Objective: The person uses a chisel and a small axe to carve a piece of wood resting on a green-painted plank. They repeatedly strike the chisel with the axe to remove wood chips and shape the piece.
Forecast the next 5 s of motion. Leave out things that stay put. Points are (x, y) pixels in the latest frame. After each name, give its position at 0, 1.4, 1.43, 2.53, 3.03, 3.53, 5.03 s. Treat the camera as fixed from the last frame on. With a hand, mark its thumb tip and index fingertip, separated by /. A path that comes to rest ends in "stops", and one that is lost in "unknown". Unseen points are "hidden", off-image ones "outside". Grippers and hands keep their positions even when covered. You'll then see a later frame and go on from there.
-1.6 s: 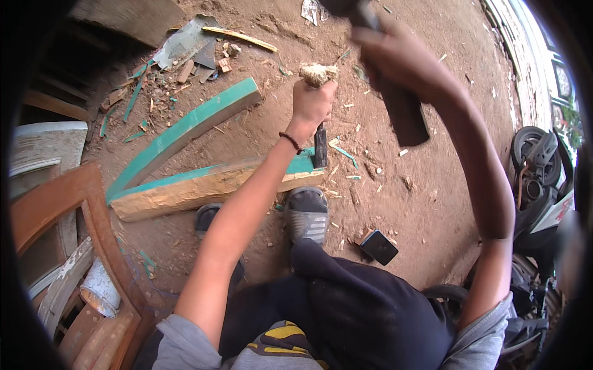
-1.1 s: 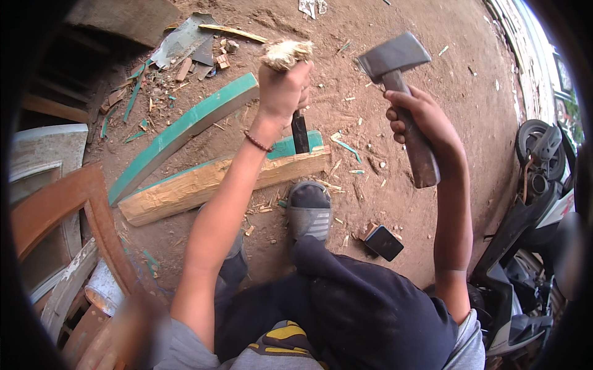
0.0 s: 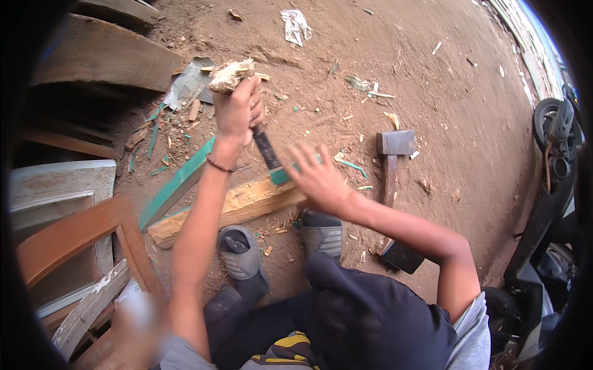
chisel with frayed wooden handle: (248, 116) (212, 149) (218, 146) (279, 131) (265, 138) (249, 147) (253, 145)
small axe: (392, 165) (392, 165) (392, 165) (377, 161) (290, 82) (262, 91) (341, 112)
partly carved green-painted wood piece: (239, 202) (258, 208) (259, 207) (262, 218) stops
left hand: (257, 78)/(251, 93) (208, 110)/(204, 136) (211, 109)/(207, 135) (280, 102)/(280, 112) (265, 103)/(261, 112) (249, 116)/(251, 130) (256, 120)/(258, 131)
right hand: (300, 204)/(282, 160) (263, 226)/(251, 216) (272, 225)/(261, 215) (354, 155)/(356, 154) (249, 89)/(269, 79) (228, 114)/(242, 108) (300, 108)/(308, 110)

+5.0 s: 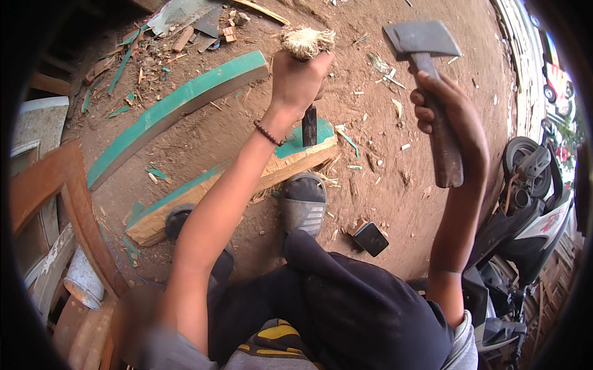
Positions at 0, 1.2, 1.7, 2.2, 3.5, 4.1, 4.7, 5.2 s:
chisel with frayed wooden handle: (309, 88) (414, 111) (412, 101) (403, 97) (386, 96) (385, 93) (339, 110) (341, 100)
small axe: (433, 94) (431, 158) (435, 154) (430, 153) (446, 158) (435, 158) (424, 160) (438, 147)
left hand: (327, 56)/(326, 72) (436, 88)/(426, 90) (433, 80)/(424, 85) (423, 75)/(414, 76) (404, 69)/(395, 77) (409, 67)/(398, 76) (363, 86)/(358, 91) (363, 88)/(367, 80)
right hand: (422, 73)/(414, 77) (397, 154)/(404, 159) (397, 151)/(405, 158) (396, 151)/(400, 158) (412, 148)/(411, 153) (407, 147)/(404, 153) (398, 147)/(396, 152) (422, 143)/(408, 142)

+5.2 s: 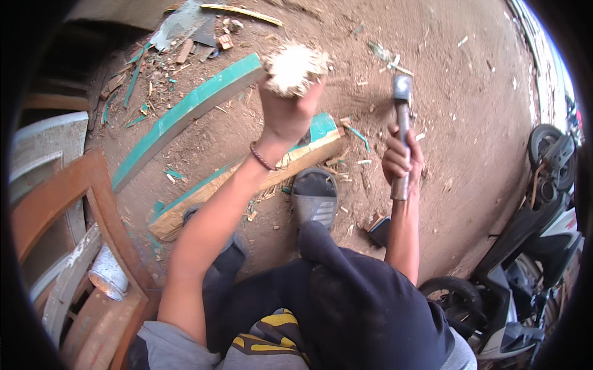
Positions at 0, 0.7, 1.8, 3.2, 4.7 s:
chisel with frayed wooden handle: (298, 96) (225, 135) (218, 144) (262, 121) (249, 125)
small axe: (402, 132) (220, 138) (193, 139) (310, 141) (245, 112)
left hand: (319, 81)/(323, 72) (238, 116)/(239, 111) (221, 111)/(225, 122) (280, 97)/(278, 97) (260, 84)/(259, 100)
right hand: (409, 131)/(393, 130) (217, 197)/(252, 167) (192, 173)/(211, 145) (284, 173)/(319, 141) (230, 142)/(259, 118)

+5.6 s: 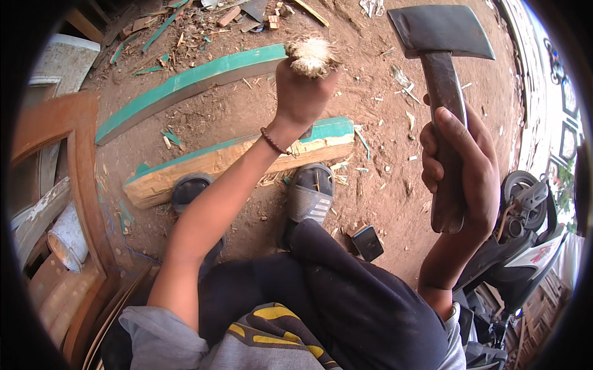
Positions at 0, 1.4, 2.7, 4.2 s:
chisel with frayed wooden handle: (309, 88) (282, 94) (276, 85) (288, 81)
small axe: (447, 106) hidden (315, 26) outside
left hand: (326, 71)/(335, 62) (307, 69)/(300, 79) (299, 43)/(289, 58) (310, 46)/(292, 54)

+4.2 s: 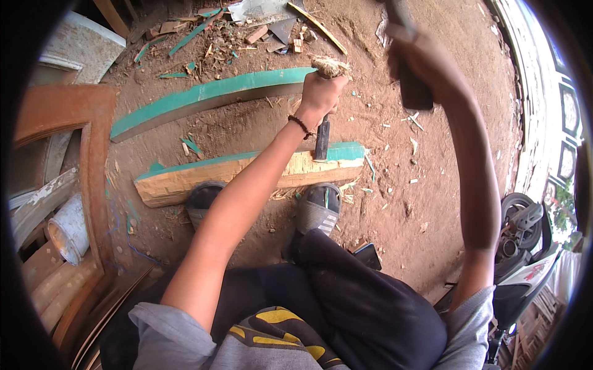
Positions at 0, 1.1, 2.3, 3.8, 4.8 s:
chisel with frayed wooden handle: (325, 109) (342, 111) (338, 115) (398, 120) (376, 119)
small axe: (404, 42) (477, 74) (417, 142) (422, 142) (422, 142)
left hand: (345, 81)/(331, 87) (361, 83)/(353, 91) (354, 84)/(345, 92) (417, 105)/(409, 109) (398, 111)/(398, 109)
right hand: (375, 34)/(382, 41) (453, 37)/(443, 47) (349, 172)/(355, 156) (408, 146)/(417, 151) (418, 128)/(414, 132)

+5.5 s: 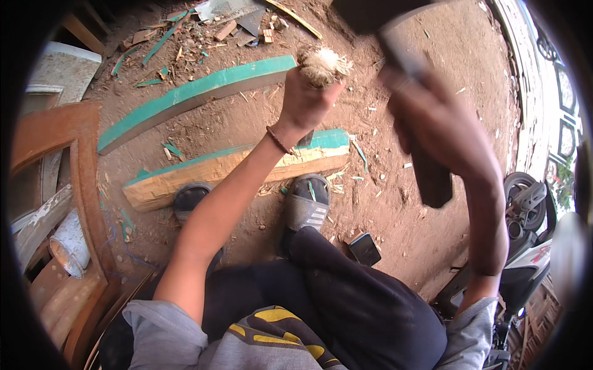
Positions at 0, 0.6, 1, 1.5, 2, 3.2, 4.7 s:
chisel with frayed wooden handle: (313, 97) (283, 100) (276, 92) (283, 96) (295, 90) (310, 97) (363, 94)
small axe: (410, 83) (303, 63) outside (315, 83) (452, 6) (390, 141) (406, 168)
left hand: (337, 74)/(337, 79) (307, 73)/(302, 85) (297, 74)/(288, 88) (300, 59)/(287, 68) (314, 59)/(299, 67) (331, 69)/(318, 84) (380, 67)/(372, 79)
right hand: (405, 72)/(404, 88) (325, 70)/(334, 79) outside (323, 73)/(328, 90) outside (383, 132)/(380, 142) (404, 159)/(395, 166)

